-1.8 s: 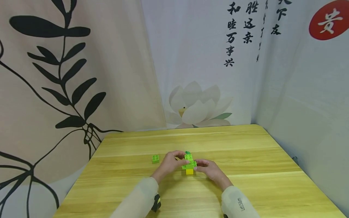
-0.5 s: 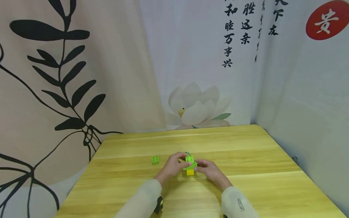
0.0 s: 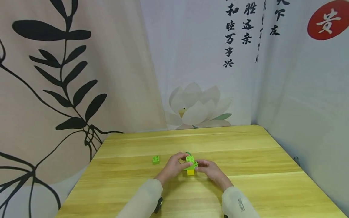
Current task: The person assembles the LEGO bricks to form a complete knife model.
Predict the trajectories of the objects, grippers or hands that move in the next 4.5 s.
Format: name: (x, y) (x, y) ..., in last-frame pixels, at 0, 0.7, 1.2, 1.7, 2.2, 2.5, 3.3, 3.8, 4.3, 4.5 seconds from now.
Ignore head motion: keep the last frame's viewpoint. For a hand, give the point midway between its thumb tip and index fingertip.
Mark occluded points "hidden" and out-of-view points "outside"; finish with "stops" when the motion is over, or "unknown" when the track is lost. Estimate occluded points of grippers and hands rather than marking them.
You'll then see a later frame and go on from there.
left hand: (189, 160) (184, 160) (185, 159) (185, 160) (185, 159) (186, 159) (174, 152) (165, 149) (157, 150) (154, 152)

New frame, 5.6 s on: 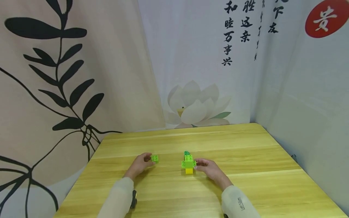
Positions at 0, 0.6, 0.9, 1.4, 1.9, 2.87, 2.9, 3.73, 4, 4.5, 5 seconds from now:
lime green square LEGO brick: (155, 159) (156, 160) (156, 159) (161, 157) (164, 159) (164, 161) (164, 162) (164, 159) (166, 157) (171, 153) (179, 149)
left hand: (150, 158) (151, 160) (151, 160) (156, 158) (159, 159) (160, 162) (160, 162) (160, 159) (160, 157) (167, 153) (174, 148)

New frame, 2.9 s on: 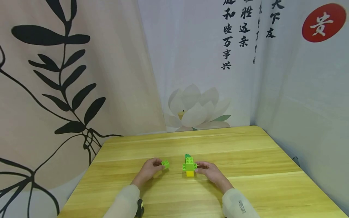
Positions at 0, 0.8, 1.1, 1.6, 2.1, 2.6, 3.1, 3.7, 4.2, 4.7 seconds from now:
lime green square LEGO brick: (165, 164) (165, 162) (166, 160) (172, 156) (180, 151) (185, 149) (188, 154) (189, 157) stops
left hand: (161, 165) (160, 162) (161, 160) (167, 156) (175, 151) (180, 149) (184, 153) (185, 156) stops

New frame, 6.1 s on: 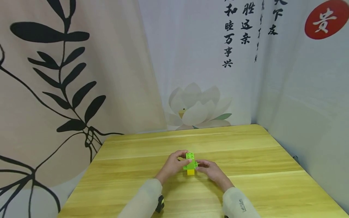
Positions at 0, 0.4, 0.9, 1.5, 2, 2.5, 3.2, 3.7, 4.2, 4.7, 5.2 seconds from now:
dark green curved LEGO brick: (188, 153) (188, 153) (188, 153) (188, 153) (188, 153) (188, 153) (188, 153) (187, 154) (187, 153) (184, 154) (179, 150)
left hand: (187, 155) (187, 156) (187, 156) (187, 156) (178, 145) (178, 150) (183, 154) (185, 155) (184, 155) (180, 153) (175, 149)

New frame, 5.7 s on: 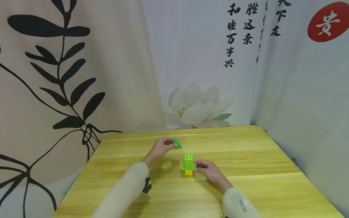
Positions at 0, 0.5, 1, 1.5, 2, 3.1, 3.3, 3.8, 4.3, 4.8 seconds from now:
dark green curved LEGO brick: (177, 145) (180, 145) (185, 148) (187, 150) (188, 152) stops
left hand: (173, 144) (176, 144) (180, 147) (182, 150) (183, 151) (184, 152) (186, 153) (187, 154) (186, 155) (183, 152)

